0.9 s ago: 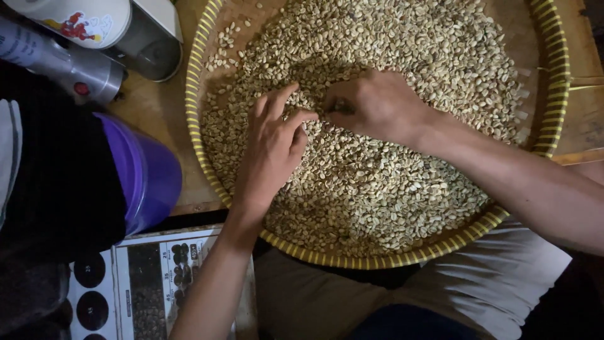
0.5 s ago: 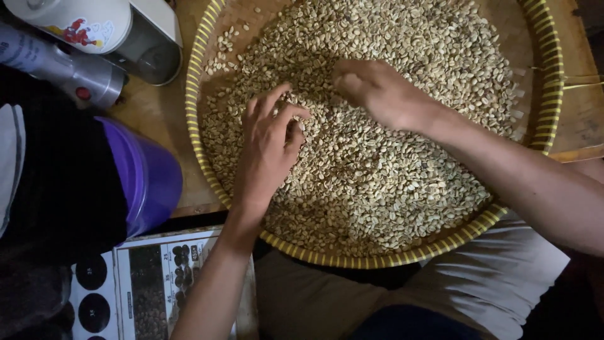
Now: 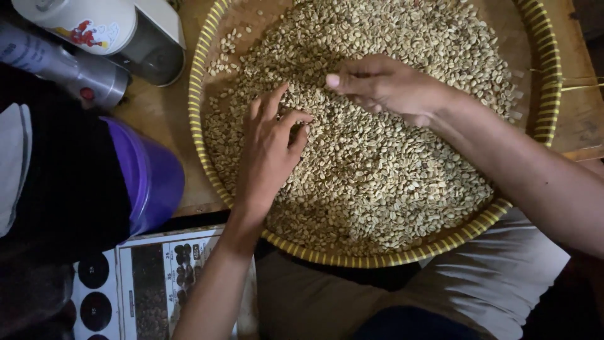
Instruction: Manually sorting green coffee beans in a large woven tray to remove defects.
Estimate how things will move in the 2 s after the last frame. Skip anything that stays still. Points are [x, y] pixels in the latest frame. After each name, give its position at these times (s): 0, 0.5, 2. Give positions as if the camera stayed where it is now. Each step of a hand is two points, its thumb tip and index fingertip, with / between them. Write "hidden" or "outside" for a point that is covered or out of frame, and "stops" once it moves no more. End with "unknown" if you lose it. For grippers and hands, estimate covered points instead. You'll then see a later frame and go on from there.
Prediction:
small handful of defective coffee beans: hidden [381, 72] [456, 8]
left hand: [304, 131]/[305, 120] [327, 140]/[322, 135] [313, 124]/[309, 103]
right hand: [334, 83]/[349, 100] [355, 49]/[371, 72] outside

